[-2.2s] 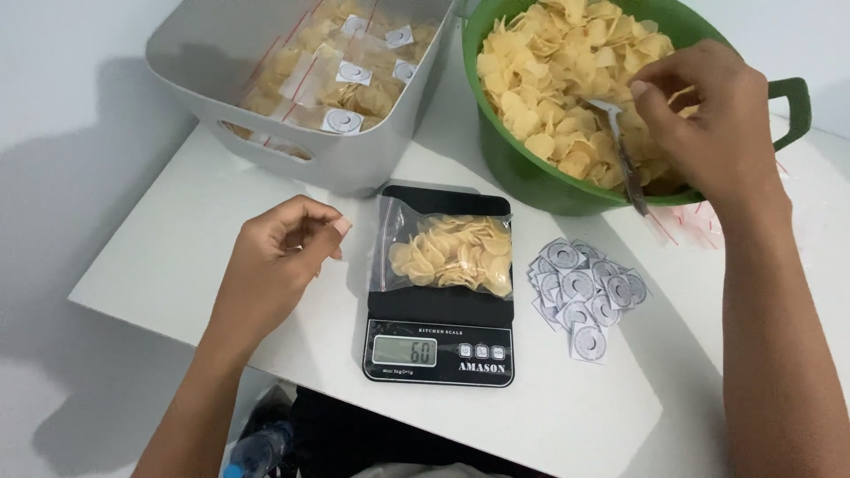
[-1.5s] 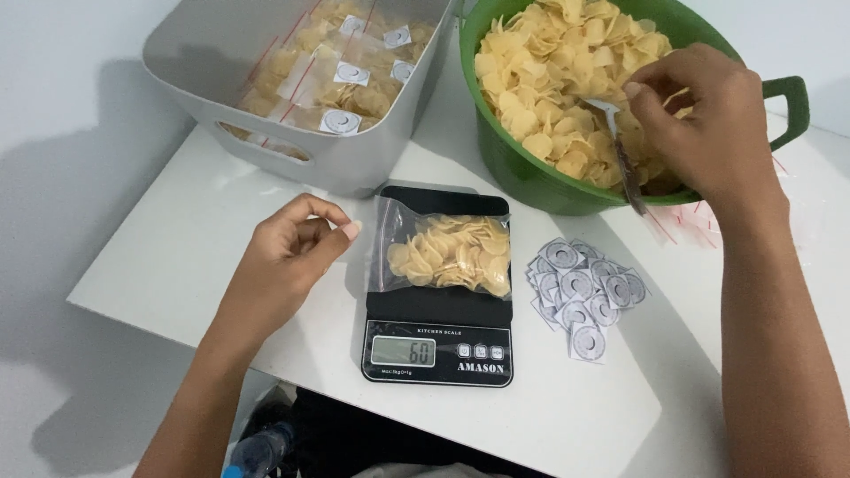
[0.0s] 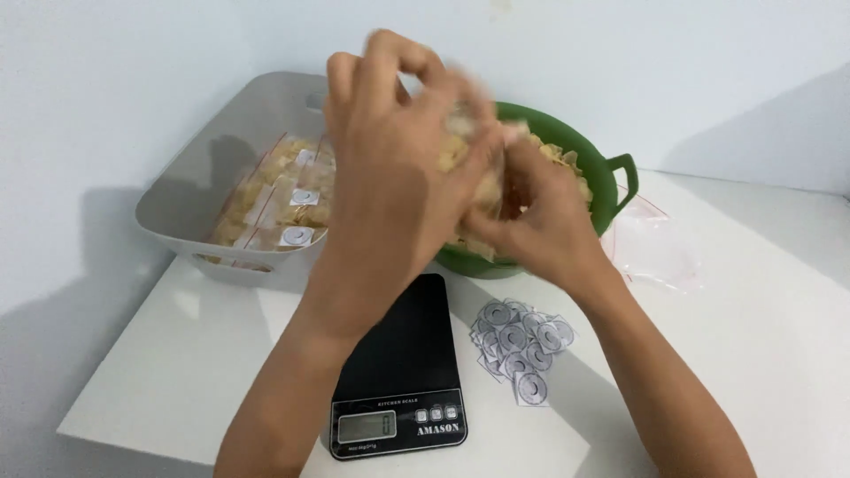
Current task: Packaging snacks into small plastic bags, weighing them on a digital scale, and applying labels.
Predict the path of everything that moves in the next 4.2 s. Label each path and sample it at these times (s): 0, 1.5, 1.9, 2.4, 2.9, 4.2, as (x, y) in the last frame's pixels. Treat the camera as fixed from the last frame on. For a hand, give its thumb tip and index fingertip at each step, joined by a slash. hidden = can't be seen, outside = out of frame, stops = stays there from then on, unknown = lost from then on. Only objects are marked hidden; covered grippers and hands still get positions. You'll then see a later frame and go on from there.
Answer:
clear zip bag of chips: (471, 166) (466, 141) (492, 154) (493, 155) (475, 157) (467, 149)
metal spoon: hidden (549, 146) (660, 108) (610, 136) (566, 142) (576, 136)
left hand: (522, 123)/(481, 124) (496, 184)/(473, 127) (498, 190)/(480, 124) (488, 186)/(476, 140) (468, 187)/(457, 144) (469, 184)/(443, 155)
right hand: (469, 211)/(488, 185) (556, 136)/(546, 143) (727, 63)/(674, 104) (640, 95)/(624, 124) (610, 105)/(582, 133) (622, 110)/(600, 131)

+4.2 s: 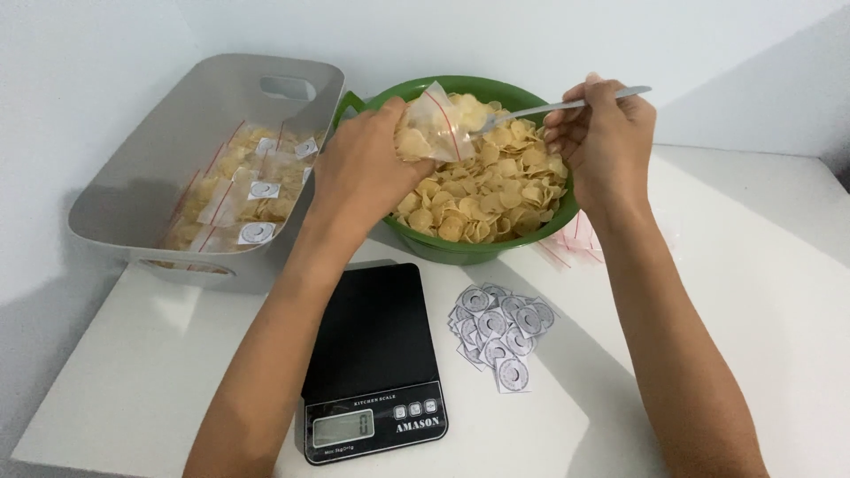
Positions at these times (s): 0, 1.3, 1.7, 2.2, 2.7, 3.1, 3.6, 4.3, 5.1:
clear zip bag of chips: (432, 129) (452, 103) (456, 135) (290, 251) (348, 311) (374, 311) (367, 324) stops
metal spoon: (545, 109) (489, 204) stops
left hand: (436, 167)/(407, 137) (504, 150)/(424, 71) (445, 91)/(451, 99) (252, 198)/(241, 258) (304, 307)/(295, 327) (333, 309)/(317, 336) (311, 329)/(299, 327) (265, 316)/(269, 332) (304, 314)/(317, 340)
right hand: (592, 78)/(569, 102) (472, 178)/(468, 121) (466, 196)/(450, 151) (479, 142)/(486, 107) (477, 149)/(483, 111) (477, 152)/(481, 116) (476, 153)/(481, 122) (483, 165)/(493, 167) (482, 168)/(488, 169)

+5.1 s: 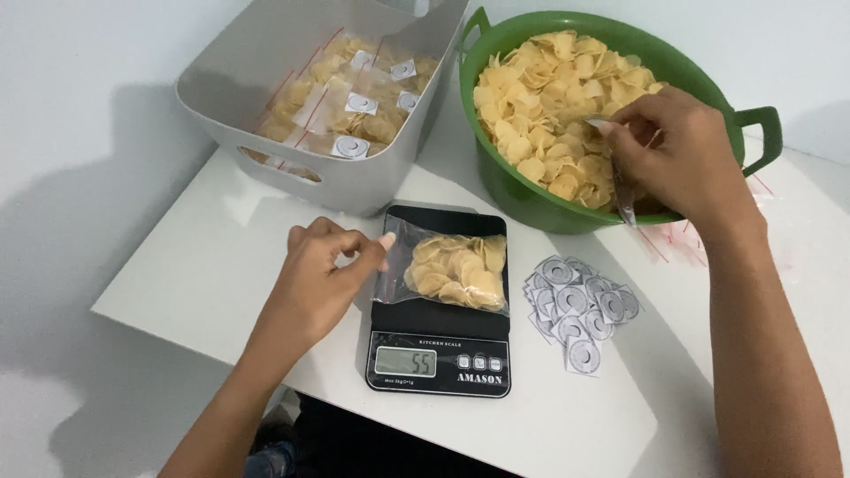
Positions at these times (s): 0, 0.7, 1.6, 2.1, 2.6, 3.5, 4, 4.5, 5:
clear zip bag of chips: (445, 268) (516, 199) (650, 43) (572, 12) (549, 40) (538, 44) (528, 37) (525, 34) (529, 30)
metal spoon: (618, 173) (618, 173) (618, 173) (618, 173) (708, 75) (650, 106) (654, 102) (649, 104) (648, 86)
left hand: (388, 242)/(392, 272) (590, 105)/(548, 155) (772, 61)/outside (674, 12)/outside (610, 45)/(567, 6) (603, 20)/outside (591, 22)/outside (566, 33)/outside (579, 11)/outside
right hand: (610, 128)/(614, 132) (642, 90)/(641, 85) (625, 99)/outside (697, 159)/(635, 135) (721, 52)/(695, 62) (693, 75)/(652, 95) (717, 74)/(674, 87) (703, 79)/(661, 94) (731, 66)/(684, 77)

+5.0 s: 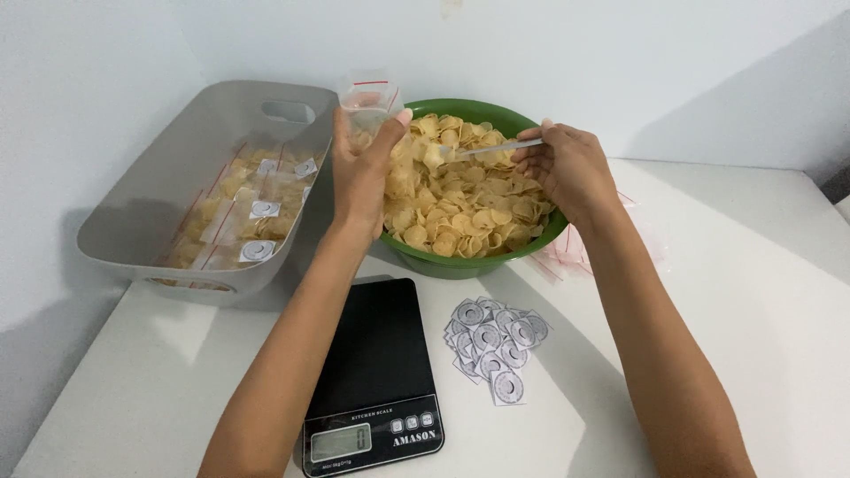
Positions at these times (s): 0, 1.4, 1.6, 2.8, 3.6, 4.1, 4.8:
clear zip bag of chips: (379, 130) (425, 142) (428, 142) (379, 100) (411, 135) (438, 179) (491, 232)
metal spoon: (491, 149) (549, 88) (542, 89) (510, 219) (510, 219) hidden hidden
square paper label with round logo: hidden hidden hidden hidden (508, 335) (526, 222) (545, 181)
left hand: (403, 115)/(368, 94) (456, 150)/(420, 115) (457, 155)/(414, 112) (398, 119)/(354, 31) (428, 127)/(421, 90) (433, 137)/(475, 126) (482, 291)/(511, 210)
right hand: (544, 123)/(518, 135) (656, 28)/(596, 71) (636, 38)/(585, 69) (533, 316)/(528, 295) (511, 340)/(511, 331) (537, 242)/(550, 125) (603, 171)/(547, 177)

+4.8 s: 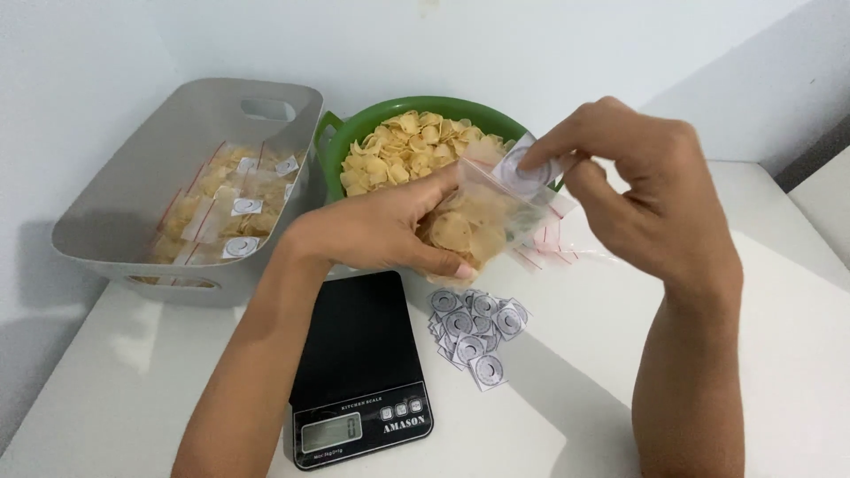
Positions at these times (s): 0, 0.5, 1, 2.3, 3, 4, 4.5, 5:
clear zip bag of chips: (475, 219) (467, 221) (465, 220) (465, 206) (466, 208) (465, 208) stops
square paper label with round logo: (526, 167) (511, 176) (491, 196) (474, 220) (474, 222) (473, 227) (467, 232) (465, 237)
left hand: (469, 274)/(494, 199) (469, 264)/(496, 190) (469, 259)/(476, 205) (463, 260)/(475, 163) (457, 266)/(482, 169) (452, 264)/(478, 171) stops
right hand: (578, 157)/(527, 164) (497, 202)/(508, 167) (497, 203)/(498, 182) (484, 195)/(497, 180) (501, 190)/(508, 180) (487, 196)/(513, 191) (486, 197)/(507, 189) (490, 203)/(507, 193)

